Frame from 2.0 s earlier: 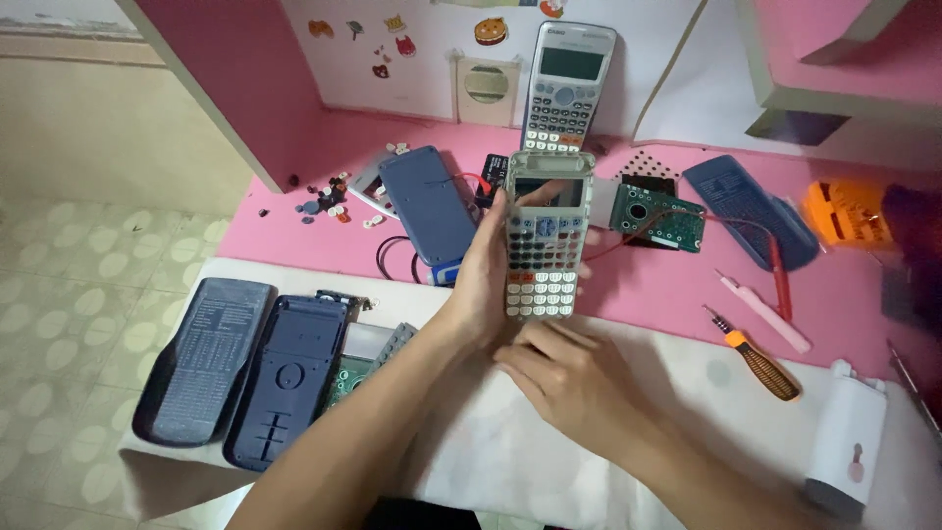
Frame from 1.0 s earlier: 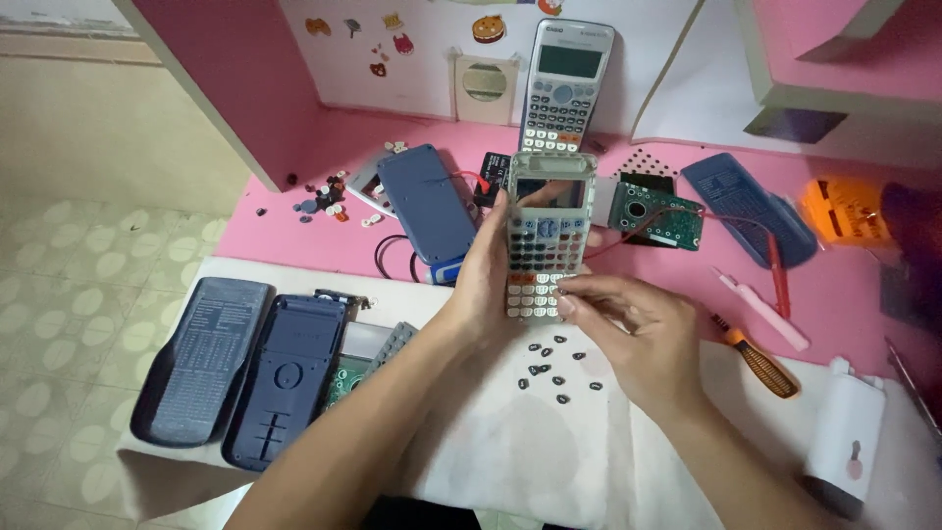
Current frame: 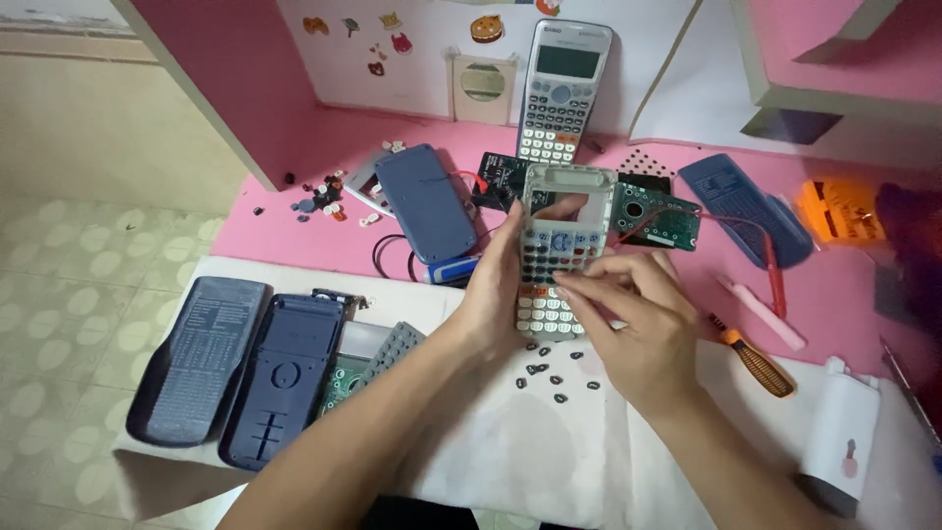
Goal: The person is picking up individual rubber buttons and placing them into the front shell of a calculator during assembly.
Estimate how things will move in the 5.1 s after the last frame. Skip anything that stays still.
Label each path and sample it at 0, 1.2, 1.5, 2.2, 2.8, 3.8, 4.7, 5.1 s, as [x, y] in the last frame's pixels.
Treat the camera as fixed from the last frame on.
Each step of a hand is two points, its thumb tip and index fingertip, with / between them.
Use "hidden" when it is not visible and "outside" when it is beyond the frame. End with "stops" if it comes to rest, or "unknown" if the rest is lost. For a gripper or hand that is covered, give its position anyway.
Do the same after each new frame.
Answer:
calculator front shell with keys: [561, 250] [553, 247] [538, 231] [544, 237] [543, 235] stops
left hand: [514, 202]/[579, 195] [508, 193]/[593, 197] [486, 183]/[567, 180] [495, 185]/[572, 180] [502, 187]/[570, 180] [492, 190]/[563, 176] stops
right hand: [565, 280]/[560, 277] [576, 288]/[566, 283] [603, 269]/[593, 264] [607, 271]/[593, 262] [587, 297]/[578, 298] [578, 379]/[566, 374] [592, 332]/[585, 331] [556, 347]/[557, 338]

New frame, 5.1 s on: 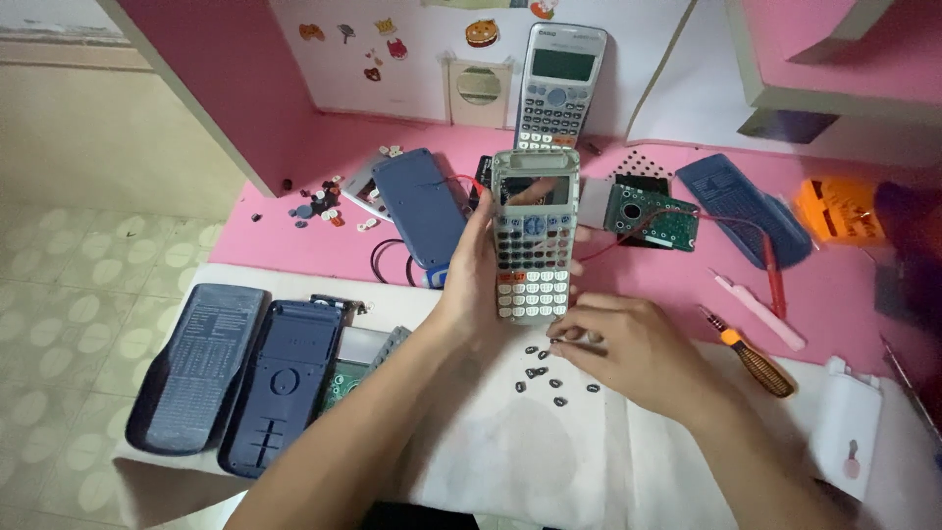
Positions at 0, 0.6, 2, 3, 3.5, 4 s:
calculator front shell with keys: [534, 236] [549, 243] [563, 260] [568, 264] [561, 255] [542, 244]
small black rubber button: [553, 340] [583, 297] [581, 281] [571, 282] hidden hidden
left hand: [486, 192]/[557, 177] [497, 193]/[574, 189] [522, 210]/[586, 201] [523, 211]/[587, 202] [518, 211]/[581, 203] [492, 194]/[566, 190]
right hand: [556, 349]/[557, 341] [587, 307]/[582, 294] [582, 285]/[586, 275] [576, 288]/[579, 272] [593, 291]/[577, 280] [616, 295]/[594, 290]

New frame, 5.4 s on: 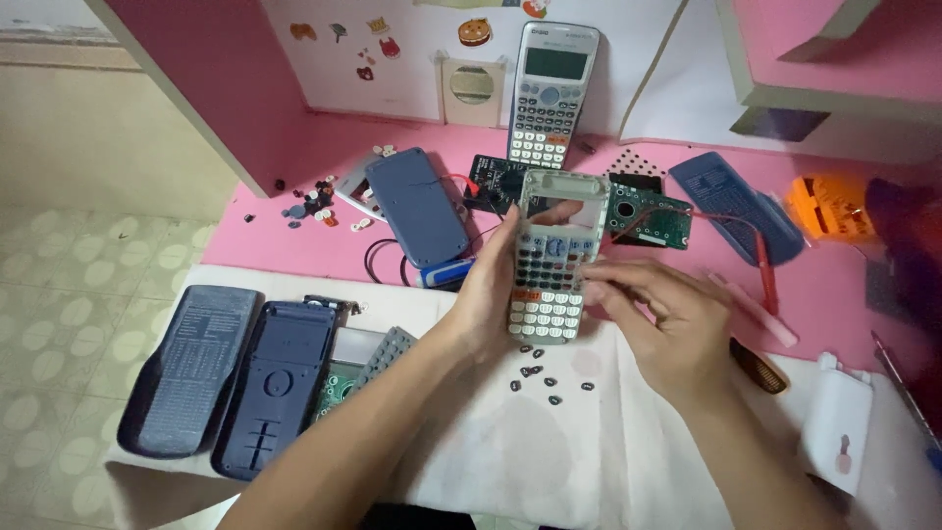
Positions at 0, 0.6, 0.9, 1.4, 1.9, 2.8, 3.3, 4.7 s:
left hand: [512, 206]/[572, 200] [518, 216]/[582, 206] [525, 217]/[586, 207] [529, 215]/[587, 208] [520, 216]/[581, 205] [519, 213]/[583, 202] stops
right hand: [594, 282]/[589, 276] [580, 279]/[583, 271] [577, 281]/[576, 272] [576, 280]/[574, 267] [581, 285]/[584, 270] [582, 281]/[574, 278] [573, 290]/[567, 283] [576, 286]/[568, 275]

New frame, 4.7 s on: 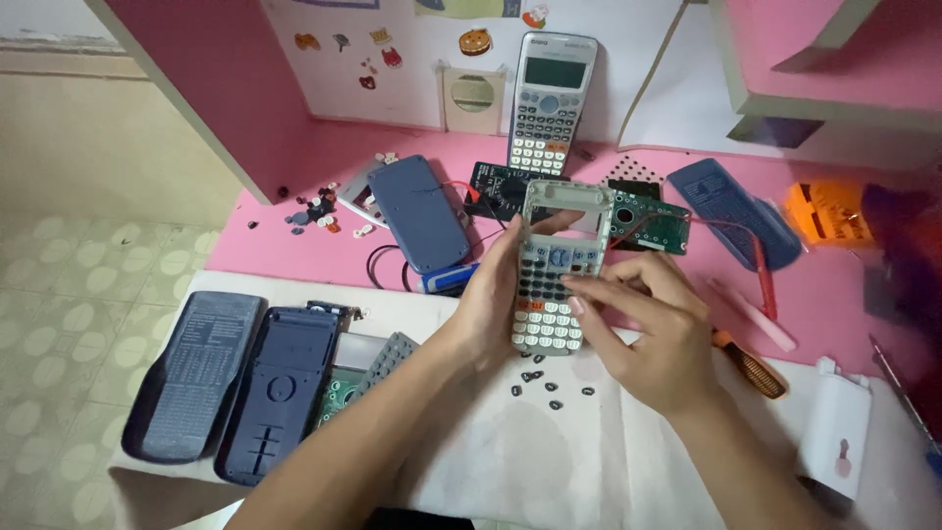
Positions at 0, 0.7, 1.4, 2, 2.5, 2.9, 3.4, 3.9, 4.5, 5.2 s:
calculator front shell with keys: [556, 266] [558, 265] [544, 257] [527, 245] stops
small black rubber button: [587, 392] [587, 392] [587, 392] [587, 392] [587, 392] [587, 392] [587, 392] [587, 392] [587, 392] [572, 373]
left hand: [514, 218]/[576, 212] [516, 218]/[579, 209] [498, 207]/[569, 200] [480, 203]/[547, 191] stops
right hand: [576, 291]/[568, 281] [574, 292]/[569, 282] [621, 273]/[624, 330] [564, 359]/[554, 356] [586, 367]/[578, 364] [574, 388]/[562, 381] [566, 376]/[557, 371] [561, 362]/[556, 362] [595, 364]/[581, 371] [586, 379]/[590, 378]

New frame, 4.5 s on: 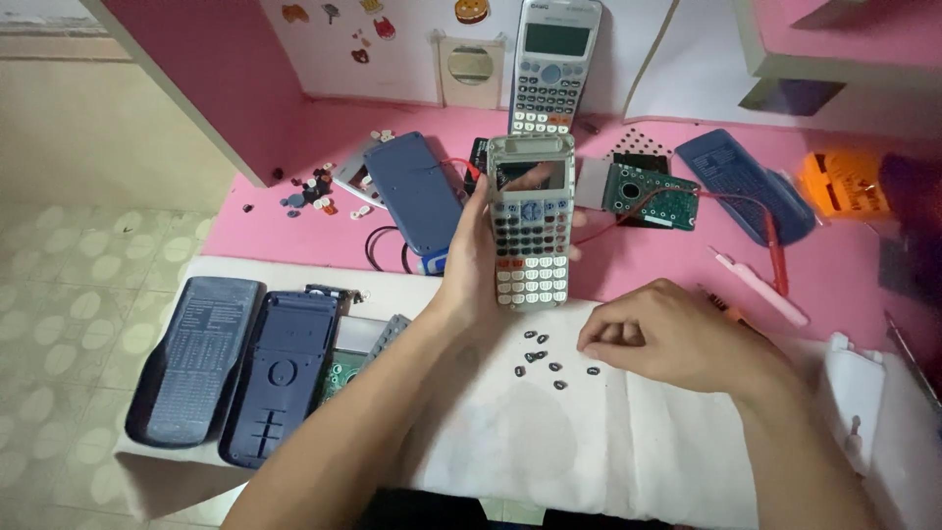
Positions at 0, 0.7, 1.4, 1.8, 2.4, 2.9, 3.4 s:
small black rubber button: [593, 371] [578, 356] [563, 343] [559, 341] [555, 344] [553, 332] hidden
right hand: [602, 349]/[587, 356] [592, 364]/[596, 363] [578, 352]/[567, 344] [569, 353]/[564, 342] [568, 351]/[560, 344] [552, 341]/[547, 332] [548, 344]/[542, 337]

